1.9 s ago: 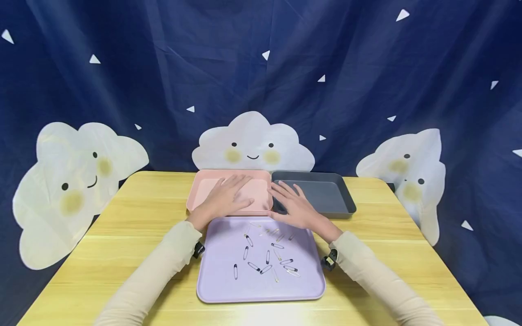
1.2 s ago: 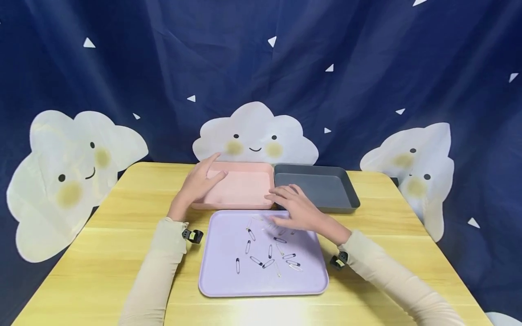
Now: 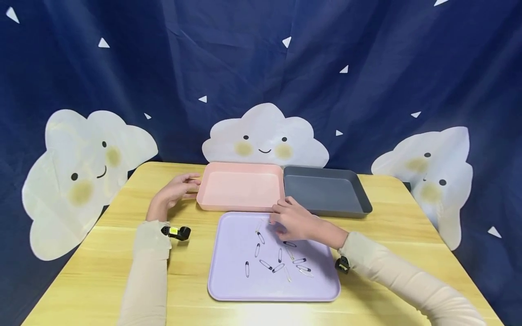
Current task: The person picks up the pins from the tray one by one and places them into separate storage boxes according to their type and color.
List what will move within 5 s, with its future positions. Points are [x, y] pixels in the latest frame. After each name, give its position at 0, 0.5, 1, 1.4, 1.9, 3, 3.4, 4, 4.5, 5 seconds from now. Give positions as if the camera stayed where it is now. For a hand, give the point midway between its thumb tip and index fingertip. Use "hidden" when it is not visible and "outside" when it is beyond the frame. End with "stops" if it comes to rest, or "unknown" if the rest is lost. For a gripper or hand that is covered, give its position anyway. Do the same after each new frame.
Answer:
gold safety pin: hidden hidden hidden hidden [276, 228] [277, 226] [280, 215] [277, 188] [271, 179] [269, 180]
right hand: [275, 229] [278, 231] [279, 230] [279, 231] [280, 231] [280, 226] [282, 213] [276, 186] [271, 178] [269, 180]

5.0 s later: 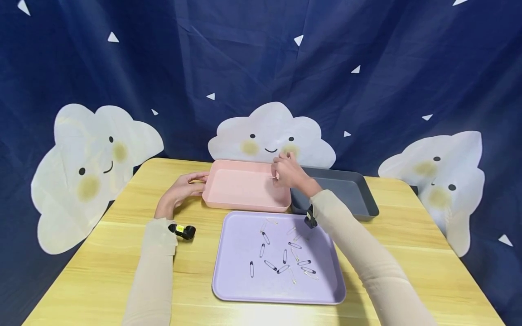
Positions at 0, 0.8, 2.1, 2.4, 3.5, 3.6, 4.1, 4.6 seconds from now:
right hand: [275, 179] [273, 182] [266, 208] [269, 219] [276, 232] stops

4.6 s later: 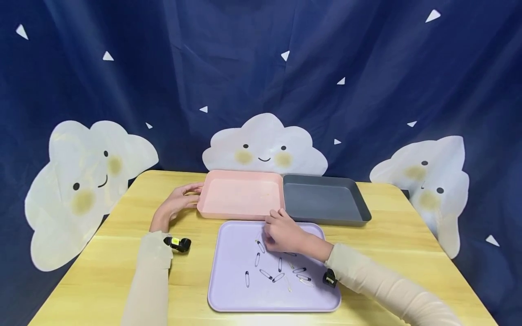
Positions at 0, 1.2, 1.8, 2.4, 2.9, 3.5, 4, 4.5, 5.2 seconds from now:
gold safety pin: hidden hidden hidden [272, 237] [272, 238] [275, 233] [276, 214] [270, 200] [265, 192]
right hand: [268, 242] [269, 239] [273, 240] [273, 241] [274, 243] [275, 233] [274, 211] [268, 198] [265, 191]

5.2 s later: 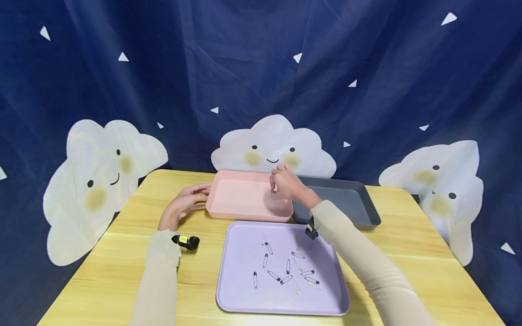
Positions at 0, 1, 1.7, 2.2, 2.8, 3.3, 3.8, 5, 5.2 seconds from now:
gold safety pin: [273, 193] [266, 196] [263, 198] stops
right hand: [273, 192] [268, 199] [265, 199] [263, 197] [270, 200] [273, 212] [268, 229] [265, 239] [266, 239]

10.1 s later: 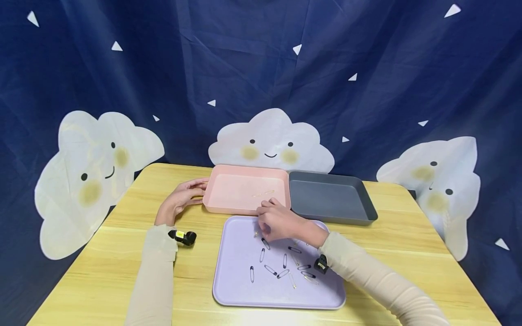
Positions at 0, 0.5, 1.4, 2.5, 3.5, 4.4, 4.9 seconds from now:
gold safety pin: [259, 233] [261, 227] [265, 220] [263, 195] [258, 181] [256, 184] [250, 187]
right hand: [265, 233] [266, 229] [268, 221] [263, 195] [259, 181] [259, 187] [253, 189]

